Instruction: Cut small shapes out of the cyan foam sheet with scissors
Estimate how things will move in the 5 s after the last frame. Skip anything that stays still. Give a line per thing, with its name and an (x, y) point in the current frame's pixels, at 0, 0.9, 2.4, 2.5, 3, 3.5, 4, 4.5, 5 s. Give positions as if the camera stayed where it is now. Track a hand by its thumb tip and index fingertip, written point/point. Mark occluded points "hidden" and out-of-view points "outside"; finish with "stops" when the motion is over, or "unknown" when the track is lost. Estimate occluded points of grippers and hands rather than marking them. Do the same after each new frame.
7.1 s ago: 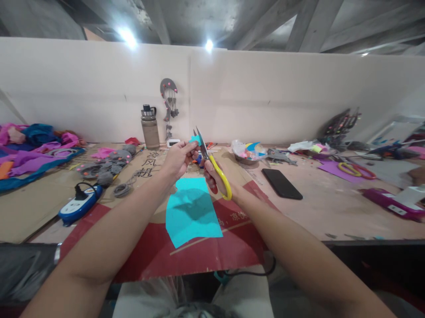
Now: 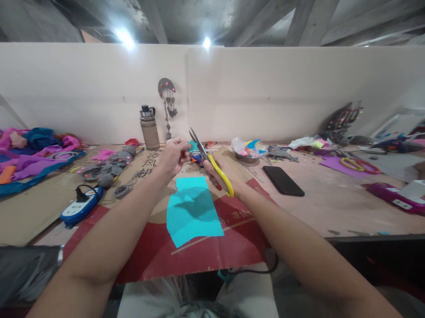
scissors with yellow and red handles: (209, 163) (212, 159) (226, 153) (226, 153) (221, 153) (214, 157) (208, 160) stops
small cyan foam star: (193, 146) (195, 144) (209, 155) (209, 155) (201, 145) (195, 141) stops
left hand: (193, 147)/(185, 147) (198, 145)/(194, 142) (203, 159)/(209, 157) (204, 159)/(209, 155) (205, 144)/(198, 151) (197, 140)/(191, 145) stops
right hand: (201, 160)/(205, 167) (206, 152)/(207, 163) (208, 153)/(212, 158) (208, 153)/(212, 158) (209, 149)/(209, 154) unknown

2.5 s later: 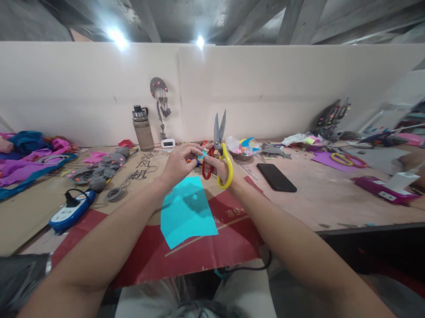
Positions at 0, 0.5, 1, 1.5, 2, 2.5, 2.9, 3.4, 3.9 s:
scissors with yellow and red handles: (218, 153) (213, 153) (207, 156) (201, 160) stops
small cyan foam star: (203, 155) (193, 145) (187, 141) (187, 141) (187, 141) (187, 141) (188, 141) (191, 141) (192, 142)
left hand: (197, 158)/(202, 155) (198, 144)/(191, 151) (190, 140)/(184, 145) (191, 140)/(184, 146) (192, 140)/(184, 146) (193, 139)/(185, 146) (193, 140)/(186, 146) (196, 143)/(189, 150) (199, 146)/(193, 153)

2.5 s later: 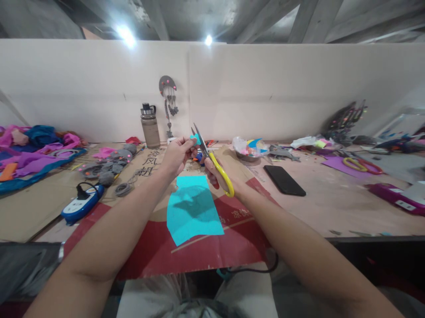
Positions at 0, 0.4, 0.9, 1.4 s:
left hand: (201, 137)/(193, 144) (202, 138)/(194, 145) (205, 142)/(197, 148) (207, 144)/(201, 151)

